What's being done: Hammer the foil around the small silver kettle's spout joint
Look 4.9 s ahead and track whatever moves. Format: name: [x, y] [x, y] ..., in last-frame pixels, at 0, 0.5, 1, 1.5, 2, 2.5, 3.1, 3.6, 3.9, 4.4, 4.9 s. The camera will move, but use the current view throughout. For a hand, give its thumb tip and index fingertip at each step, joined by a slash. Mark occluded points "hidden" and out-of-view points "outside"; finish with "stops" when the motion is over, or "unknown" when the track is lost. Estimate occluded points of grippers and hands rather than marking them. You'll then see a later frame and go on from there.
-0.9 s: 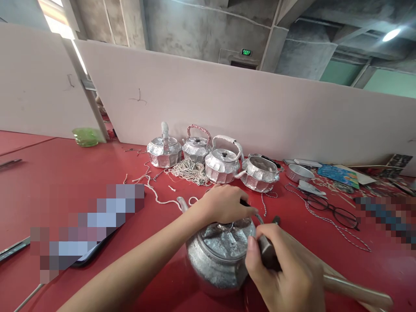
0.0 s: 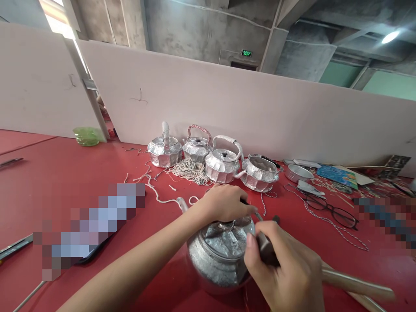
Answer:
round silver kettle: [221, 251] [221, 251] [226, 244] stops
steel-headed hammer with oval wooden eye and wooden handle: [260, 252] [261, 250] [283, 239] [273, 247] [273, 248] [270, 247] [276, 253] [272, 246] [271, 248] [277, 252] [269, 245]
left hand: [257, 208]/[238, 213] [256, 208]/[237, 213] [252, 199]/[237, 208] stops
right hand: [258, 239]/[259, 242] [257, 236]/[261, 239] [282, 218]/[282, 224] [263, 226]/[263, 228] [265, 226]/[264, 227] [267, 229]/[264, 229] [270, 230]/[267, 230] [272, 232]/[268, 232] [271, 231]/[268, 232] stops

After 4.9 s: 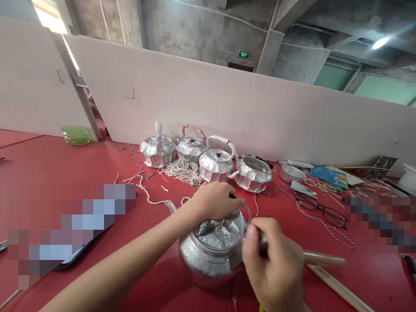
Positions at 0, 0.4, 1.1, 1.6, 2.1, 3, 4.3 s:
steel-headed hammer with oval wooden eye and wooden handle: [255, 248] [261, 257] [255, 258] [265, 261] [255, 257] [266, 256] [256, 250]
right hand: [259, 233]/[254, 231] [262, 235]/[258, 232] [264, 243]/[260, 242] [265, 242]/[262, 240] [263, 243]/[260, 241] [268, 235]/[263, 234] [254, 235]/[252, 237]

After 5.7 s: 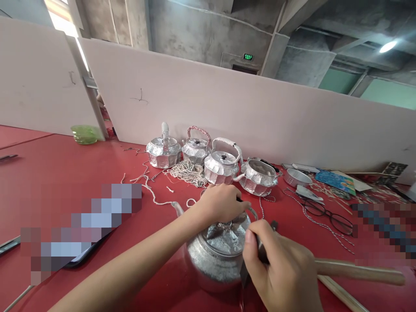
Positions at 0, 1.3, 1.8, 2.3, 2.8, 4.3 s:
steel-headed hammer with oval wooden eye and wooden handle: [257, 255] [268, 244] [271, 268] [266, 260] [272, 260] [276, 265]
right hand: [251, 233]/[252, 242] [275, 229]/[272, 233] [257, 240]/[257, 251] [262, 240]/[264, 258] [263, 234]/[268, 256] [269, 238]/[267, 250]

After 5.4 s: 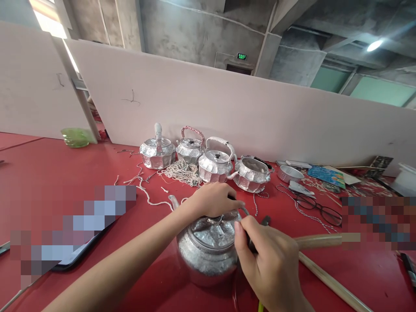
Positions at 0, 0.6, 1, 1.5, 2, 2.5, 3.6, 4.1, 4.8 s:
round silver kettle: [209, 244] [210, 234] [209, 233] [214, 240] [212, 242] [214, 240] [214, 240] [212, 237] [227, 240]
steel-headed hammer with oval wooden eye and wooden handle: [250, 245] [309, 204] [261, 238] [257, 228] [250, 233] [259, 238] [262, 253] [262, 251] [300, 233]
left hand: [247, 203]/[228, 209] [231, 187]/[217, 197] [248, 208]/[236, 199] [249, 206]/[237, 203] [249, 207]/[235, 202] [248, 207]/[237, 202] [251, 206]/[237, 203] [241, 227]/[241, 189] [233, 249]/[248, 194]
right hand: [242, 224]/[247, 240] [293, 205]/[314, 186] [261, 218]/[263, 238] [258, 220]/[260, 208] [253, 229]/[260, 220] [258, 228]/[264, 220] [259, 242]/[265, 238] [260, 239]/[271, 234] [314, 218]/[312, 220]

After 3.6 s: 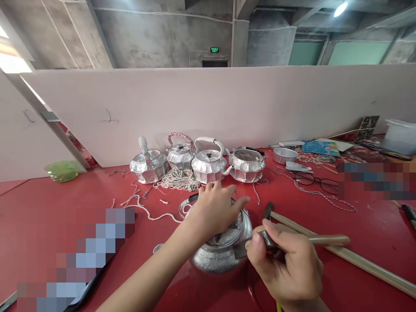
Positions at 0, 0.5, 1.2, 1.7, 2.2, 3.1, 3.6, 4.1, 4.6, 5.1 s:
round silver kettle: [220, 241] [215, 239] [229, 239] [235, 246] [234, 246] [221, 245] stops
steel-headed hammer with oval wooden eye and wooden handle: [261, 245] [260, 244] [292, 217] [285, 217] [292, 216] [266, 234] [260, 256] [259, 255] [257, 254] [264, 255]
left hand: [248, 199]/[236, 198] [240, 223]/[235, 184] [237, 246]/[242, 187] [245, 255]/[249, 195] [242, 249]/[247, 195] [240, 221]/[249, 201] [236, 222]/[241, 200] stops
right hand: [257, 235]/[262, 230] [258, 232]/[267, 225] [303, 199]/[302, 202] [288, 196]/[285, 202] [292, 197]/[287, 202] [267, 219]/[260, 217] [260, 249]/[260, 242] unknown

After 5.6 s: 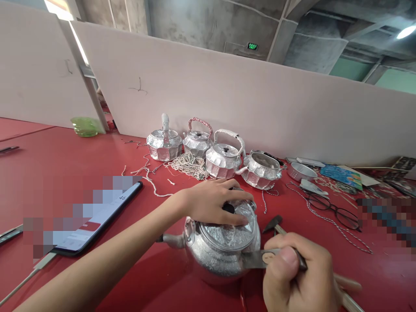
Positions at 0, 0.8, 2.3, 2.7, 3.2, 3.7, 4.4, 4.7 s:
steel-headed hammer with oval wooden eye and wooden handle: [271, 258] [275, 252] [278, 252] [276, 249] [294, 246] [277, 243] [277, 242] [293, 241]
right hand: [293, 251]/[279, 249] [296, 247]/[286, 242] [295, 244]/[287, 237] [295, 240]/[287, 234] [298, 239]/[292, 232] [294, 236]/[289, 231] [294, 232]/[289, 227] [297, 231]/[292, 225]

